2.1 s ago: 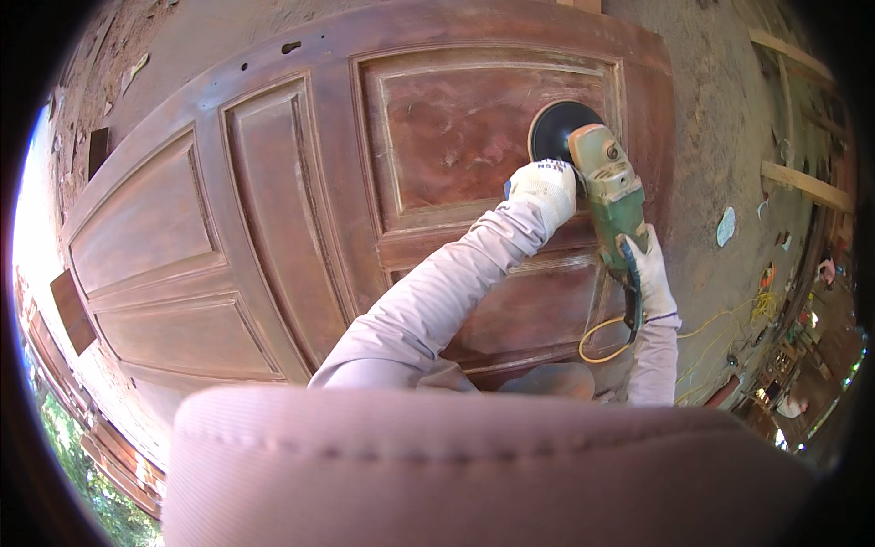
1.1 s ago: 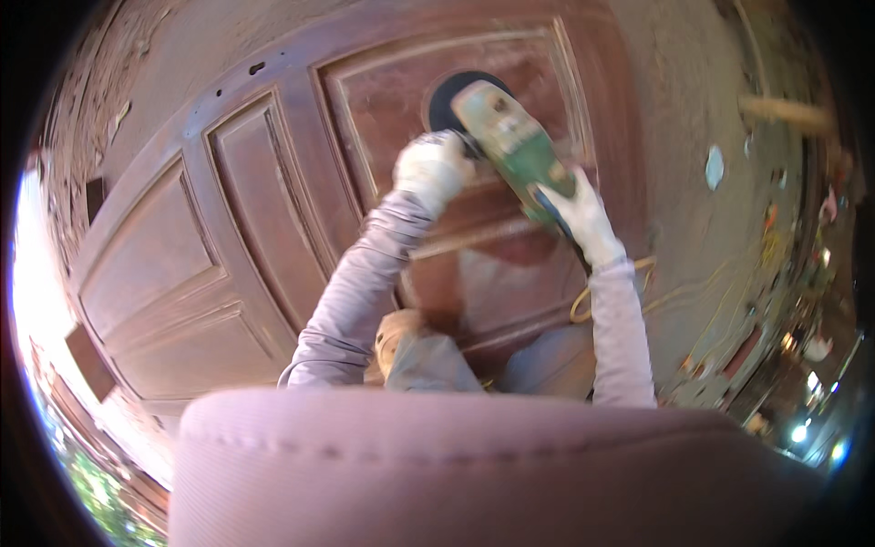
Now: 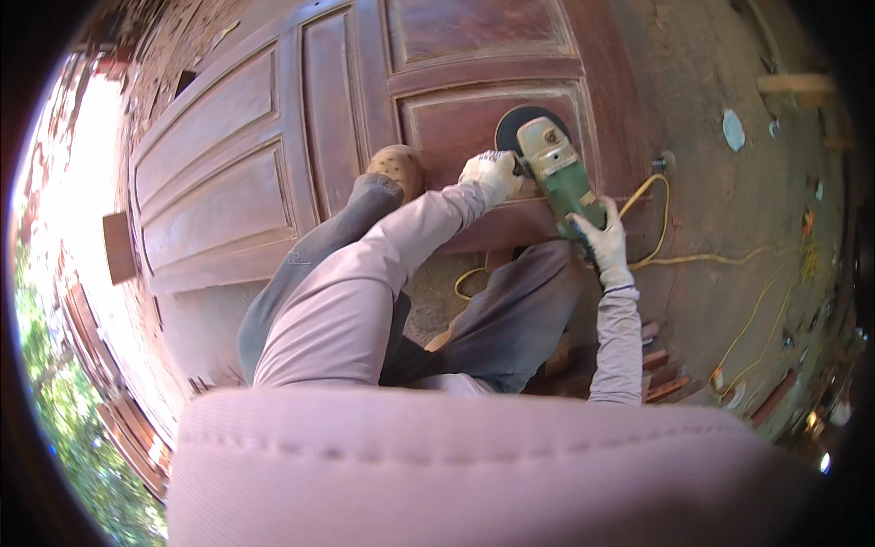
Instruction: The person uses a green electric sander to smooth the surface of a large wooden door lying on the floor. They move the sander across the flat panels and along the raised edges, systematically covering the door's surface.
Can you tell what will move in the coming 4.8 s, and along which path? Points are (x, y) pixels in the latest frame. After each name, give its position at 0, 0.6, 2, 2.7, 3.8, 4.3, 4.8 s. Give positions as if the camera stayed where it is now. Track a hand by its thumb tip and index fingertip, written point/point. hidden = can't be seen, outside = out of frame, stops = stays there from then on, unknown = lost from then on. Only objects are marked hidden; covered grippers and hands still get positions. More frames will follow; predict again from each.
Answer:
green electric sander: (555, 171) (497, 148) (487, 188) (555, 175) (498, 150) (487, 138) (479, 142)
left hand: (519, 178)/(509, 167) (467, 167)/(463, 164) (461, 211)/(454, 214) (515, 190)/(517, 191) (465, 171)/(464, 174) (452, 159)/(452, 163) (451, 159)/(448, 163)
right hand: (572, 217)/(589, 198) (523, 187)/(545, 170) (520, 220)/(536, 197) (572, 215)/(584, 201) (524, 186)/(542, 173) (511, 172)/(530, 160) (508, 173)/(532, 162)

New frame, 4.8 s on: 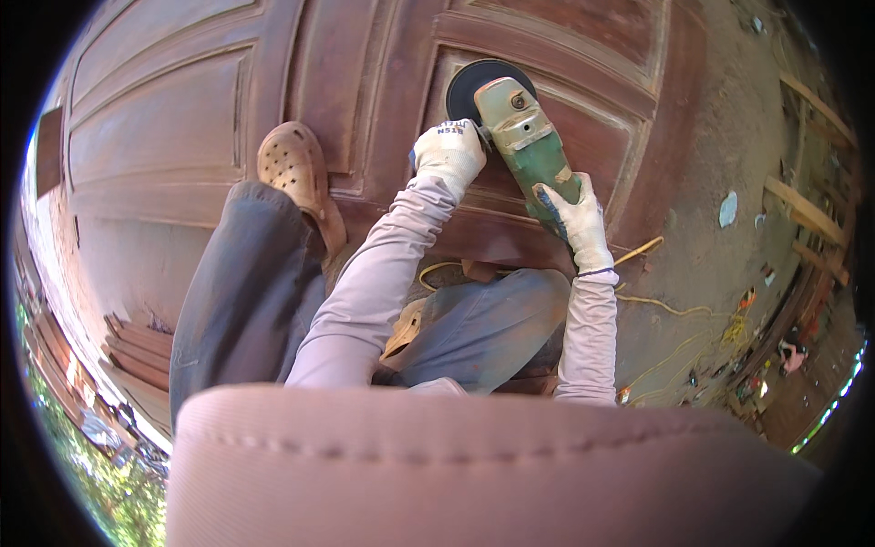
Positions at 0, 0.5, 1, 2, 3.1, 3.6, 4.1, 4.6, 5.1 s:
green electric sander: (521, 137) (609, 177) (625, 179) (528, 188) (568, 222) (560, 185) (577, 211) (534, 157) (544, 209)
left hand: (481, 143)/(471, 143) (565, 171)/(563, 169) (586, 172)/(584, 166) (492, 192)/(482, 187) (529, 222)/(521, 214) (523, 189)/(511, 182) (539, 206)/(529, 200) (489, 149)/(480, 145) (513, 175)/(510, 171)
right hand: (543, 191)/(566, 183) (608, 223)/(614, 221) (623, 224)/(623, 224) (544, 240)/(568, 230) (570, 270)/(587, 264) (572, 239)/(587, 232) (575, 257)/(588, 251) (544, 204)/(563, 205) (521, 242)/(529, 260)

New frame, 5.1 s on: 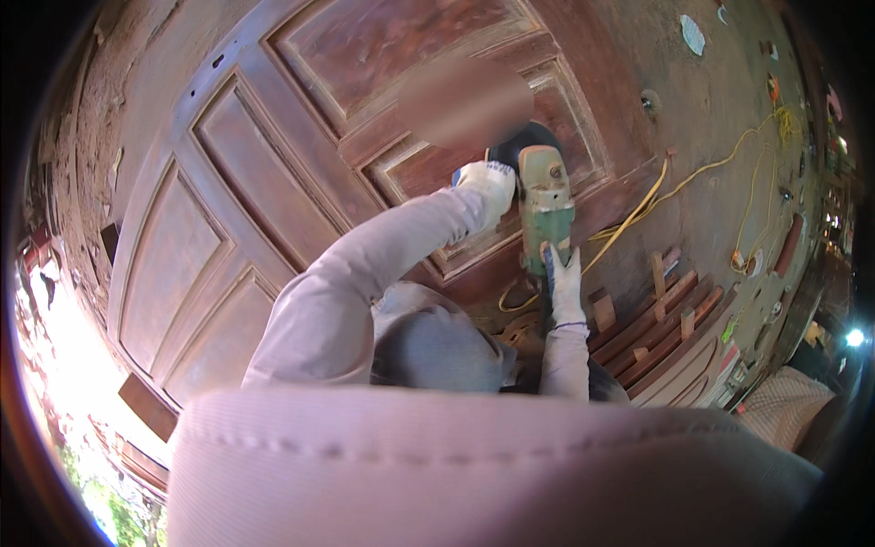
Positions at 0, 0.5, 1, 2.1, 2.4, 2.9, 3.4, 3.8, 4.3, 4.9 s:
green electric sander: (544, 201) (552, 180) (529, 192) (543, 205) (506, 223) (496, 222) (532, 195) (487, 217) (542, 214) (556, 199)
left hand: (499, 200)/(496, 197) (503, 168)/(498, 166) (484, 173)/(477, 170) (504, 177)/(497, 171) (471, 204)/(460, 199) (468, 211)/(457, 206) (499, 195)/(488, 194) (456, 220)/(445, 216) (501, 197)/(490, 193) (508, 183)/(499, 179)
right hand: (545, 244)/(567, 242) (545, 227)/(556, 230) (522, 241)/(539, 241) (530, 254)/(537, 258) (496, 275)/(519, 273) (495, 277)/(529, 271) (537, 251)/(562, 244) (502, 270)/(533, 262) (535, 262)/(549, 258) (549, 245)/(555, 243)

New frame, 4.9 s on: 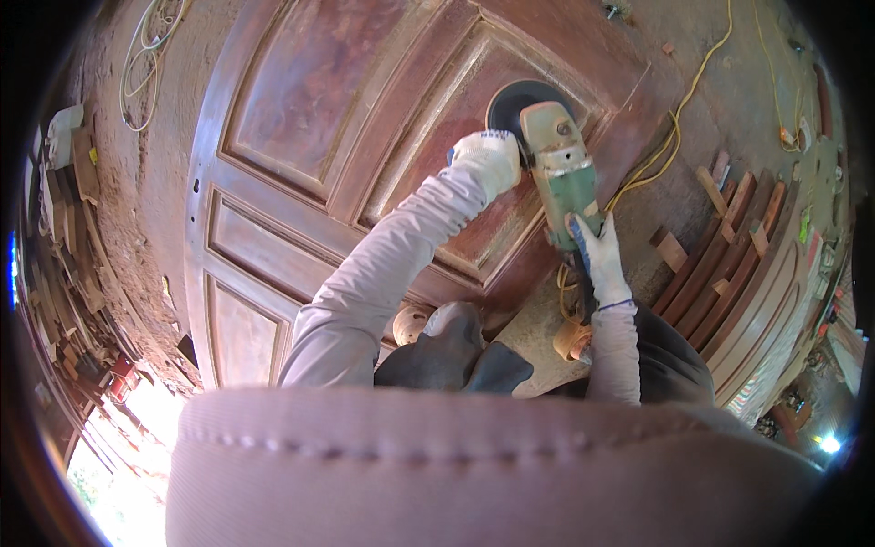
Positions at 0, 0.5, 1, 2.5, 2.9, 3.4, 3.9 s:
green electric sander: (559, 161) (489, 213) (627, 198) (652, 150) (602, 212) (520, 315) (611, 202)
left hand: (501, 168)/(492, 167) (456, 227)/(446, 222) (596, 214)/(578, 200) (620, 177)/(613, 172) (576, 250)/(565, 245) (515, 333)/(501, 330) (583, 244)/(578, 240)
right hand: (570, 216)/(581, 206) (515, 269)/(547, 244) (638, 250)/(657, 227) (678, 188)/(683, 168) (640, 245)/(648, 213) (564, 333)/(574, 293) (647, 232)/(653, 201)

